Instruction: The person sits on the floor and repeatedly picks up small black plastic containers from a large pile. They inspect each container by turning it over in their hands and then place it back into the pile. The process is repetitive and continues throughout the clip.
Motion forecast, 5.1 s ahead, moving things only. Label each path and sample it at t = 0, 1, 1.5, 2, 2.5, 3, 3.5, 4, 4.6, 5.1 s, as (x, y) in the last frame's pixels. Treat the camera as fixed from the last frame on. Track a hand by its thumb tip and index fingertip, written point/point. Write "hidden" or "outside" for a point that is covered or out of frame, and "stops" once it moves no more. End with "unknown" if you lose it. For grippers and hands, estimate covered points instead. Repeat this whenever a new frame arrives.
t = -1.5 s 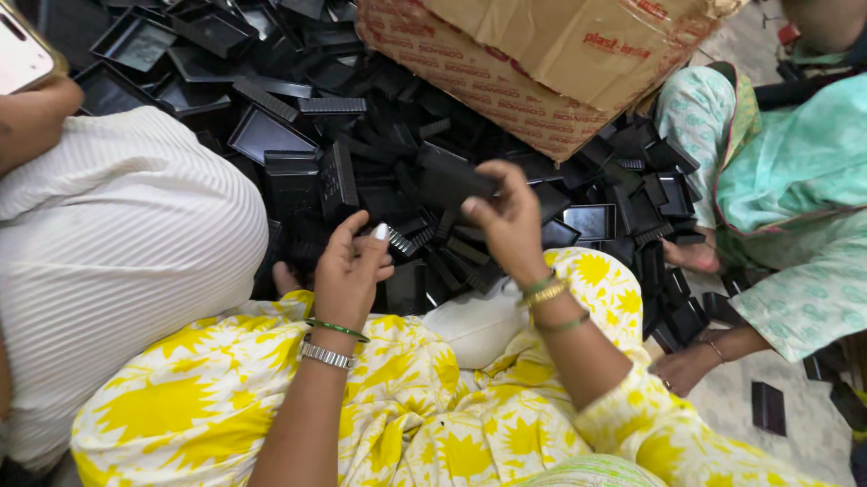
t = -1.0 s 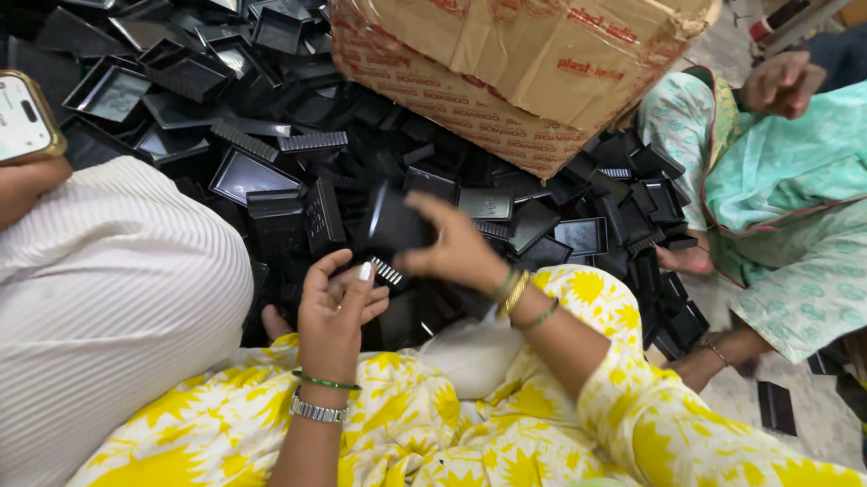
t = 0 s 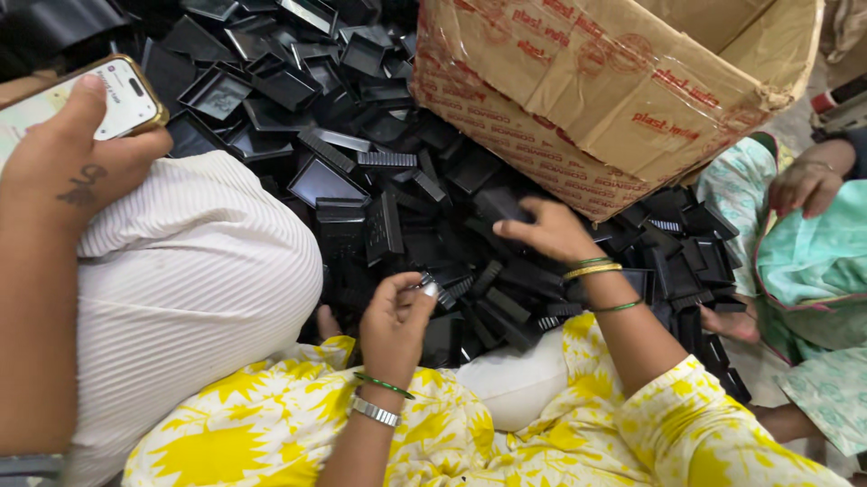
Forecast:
black ribbed plastic container: hidden (473, 220) (462, 328) (457, 288) (460, 318) hidden hidden hidden hidden hidden
black ribbed plastic container half: hidden hidden hidden (406, 184) (406, 184) (406, 184) (406, 184) (414, 163) (428, 258) (412, 282)
left hand: (430, 293)/(422, 280) (407, 269)/(414, 268) (428, 295)/(439, 293) (460, 326)/(428, 253) (457, 323)/(454, 282) (431, 299)/(423, 273) (408, 295)/(410, 278) (388, 292)/(394, 276) (376, 283)/(375, 249) (400, 279)/(395, 252)
right hand: (501, 228)/(517, 209) (465, 254)/(479, 226) (478, 406)/(472, 332) (475, 322)/(469, 273) (472, 306)/(469, 268) unknown

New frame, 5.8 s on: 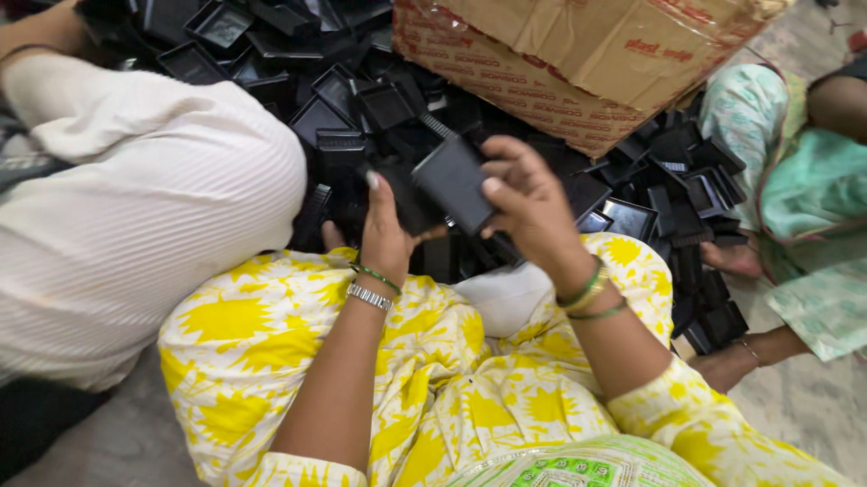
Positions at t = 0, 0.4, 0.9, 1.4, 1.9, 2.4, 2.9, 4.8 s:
black ribbed plastic container half: (455, 184) (452, 191) (448, 203) hidden hidden hidden hidden hidden
black plastic container lid: (406, 200) (429, 204) (432, 220) hidden hidden hidden hidden hidden
black plastic container half: hidden hidden hidden hidden hidden (420, 205) (462, 197) hidden
black plastic container lid: hidden hidden hidden hidden hidden (388, 186) (412, 204) hidden
left hand: (373, 181)/(399, 165) (432, 202)/(414, 163) (398, 195)/(405, 178) (384, 193)/(388, 180) (394, 210)/(394, 196) (389, 197)/(377, 175) (392, 188)/(396, 166) (375, 193)/(380, 187)
right hand: (492, 189)/(487, 156) (470, 215)/(455, 183) (450, 233)/(441, 199) (627, 4)/(635, 4) (492, 148)/(465, 123) (452, 250)/(425, 234) (473, 194)/(469, 176) (619, 44)/(632, 64)

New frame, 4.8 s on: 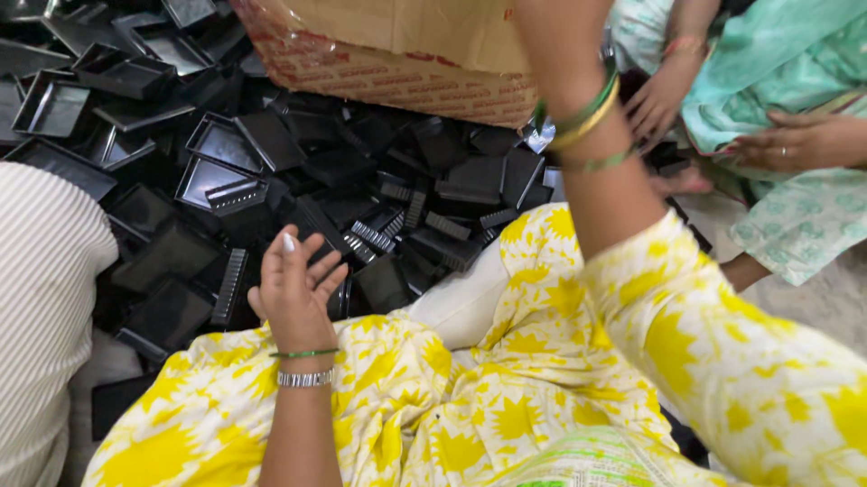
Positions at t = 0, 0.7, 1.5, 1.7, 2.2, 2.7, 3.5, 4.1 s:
black plastic container half: hidden hidden (274, 190) (225, 97) hidden hidden hidden hidden
black plastic container: hidden hidden hidden hidden (195, 54) (291, 143) (376, 238) (410, 267)
left hand: (286, 242)/(295, 228) (333, 249)/(331, 237) (296, 246)/(289, 237) (314, 240)/(305, 229) (313, 244)/(311, 232) (298, 235)/(321, 215) (332, 229)/(364, 239) (382, 265)/(379, 215)
right hand: (496, 4)/(517, 22) (403, 156)/(397, 143) (294, 225)/(259, 173) (223, 128)/(212, 80) (184, 80)/(216, 39) (311, 185)/(304, 134) (410, 275)/(367, 242) (428, 264)/(408, 254)

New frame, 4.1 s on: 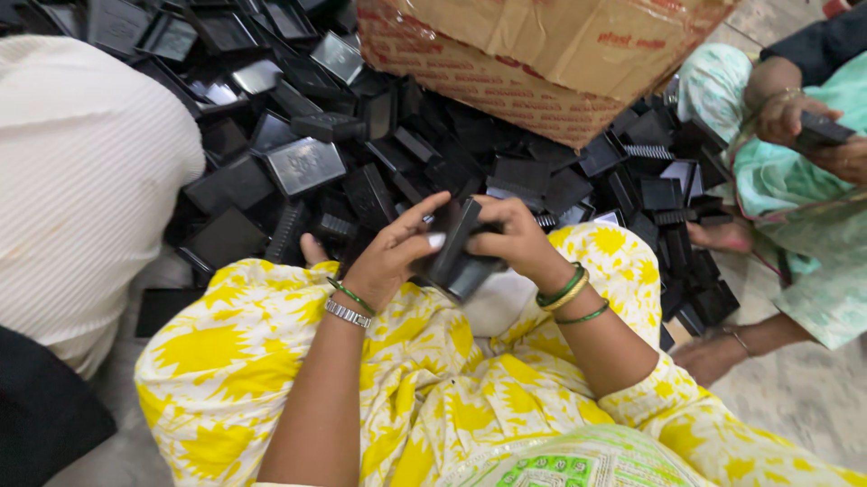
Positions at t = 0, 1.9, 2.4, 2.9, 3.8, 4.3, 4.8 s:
black plastic container lid: (379, 114) (379, 114) (394, 104) (361, 200) (414, 209) (405, 200) (417, 191)
left hand: (434, 240)/(437, 196) (348, 190)/(359, 182) (355, 196)/(371, 193) (351, 192)/(366, 184) (416, 205)/(392, 163) (413, 198)/(389, 162) (391, 186)/(394, 166)
right hand: (475, 249)/(457, 237) outside (420, 108)/(418, 98) (393, 203)/(394, 179) (447, 208)/(432, 180) (415, 231)/(415, 179) (446, 195)/(432, 154)

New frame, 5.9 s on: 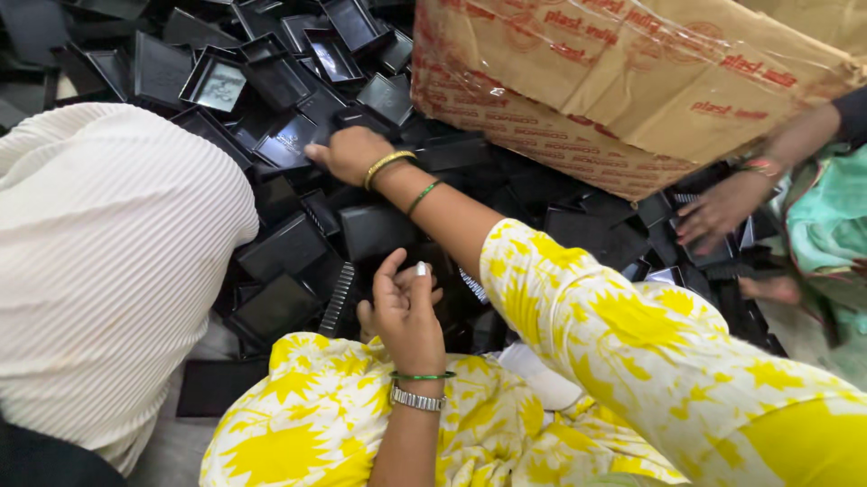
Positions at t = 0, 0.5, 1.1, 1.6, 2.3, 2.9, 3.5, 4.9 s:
black plastic container lid: hidden hidden hidden (386, 129) (428, 270) (464, 269) (514, 262) hidden
black ribbed plastic container half: hidden hidden hidden hidden (476, 164) (493, 256) (523, 243) hidden
left hand: (422, 273)/(405, 252) (431, 268)/(416, 252) (428, 278)/(417, 261) (404, 274)/(392, 256) (401, 267)/(394, 235) (475, 272)/(440, 224) (459, 254)/(458, 231) (369, 265)/(360, 238)
right hand: (303, 150)/(335, 160) (337, 158)/(319, 133) (307, 181)/(258, 132) (345, 178)/(345, 151) (483, 190)/(482, 178) (505, 268)/(484, 236) (547, 269)/(539, 219) (411, 159)/(423, 133)

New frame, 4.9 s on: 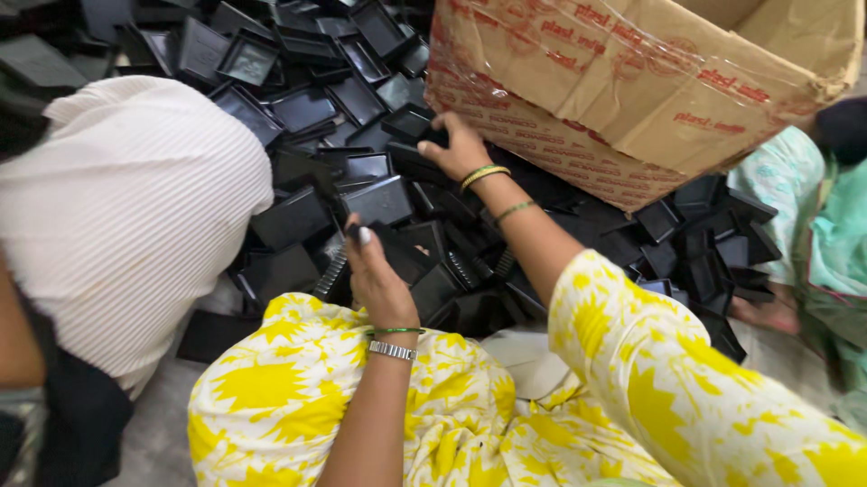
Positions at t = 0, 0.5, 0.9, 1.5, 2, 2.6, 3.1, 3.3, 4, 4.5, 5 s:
black plastic container lid: (393, 253) (432, 242) (465, 248) hidden hidden hidden hidden hidden hidden hidden hidden
black ribbed plastic container half: (413, 126) (449, 225) (473, 237) hidden hidden hidden hidden hidden hidden hidden hidden
black plastic container half: hidden hidden hidden hidden (442, 238) (482, 269) hidden hidden hidden hidden hidden
black plastic container lid: hidden hidden hidden hidden hidden hidden hidden hidden (472, 263) (414, 330) (421, 344)
left hand: (362, 236)/(359, 214) (427, 236)/(395, 200) (442, 240)/(434, 208) (383, 232)/(372, 220) (362, 236)/(342, 223) (372, 237)/(352, 222) (363, 242)/(350, 227) (358, 243)/(346, 228) (390, 287)/(389, 277) (413, 313)/(409, 296) (411, 344)/(405, 300)
right hand: (416, 152)/(429, 129) (467, 238)/(454, 212) (471, 276)/(467, 234) (632, 81)/(642, 81) (462, 260)/(448, 206) (583, 198)/(590, 168) (474, 262)/(470, 244) (501, 209)/(497, 197) (483, 261)/(492, 243) (412, 288)/(412, 282) (458, 314)/(462, 290)

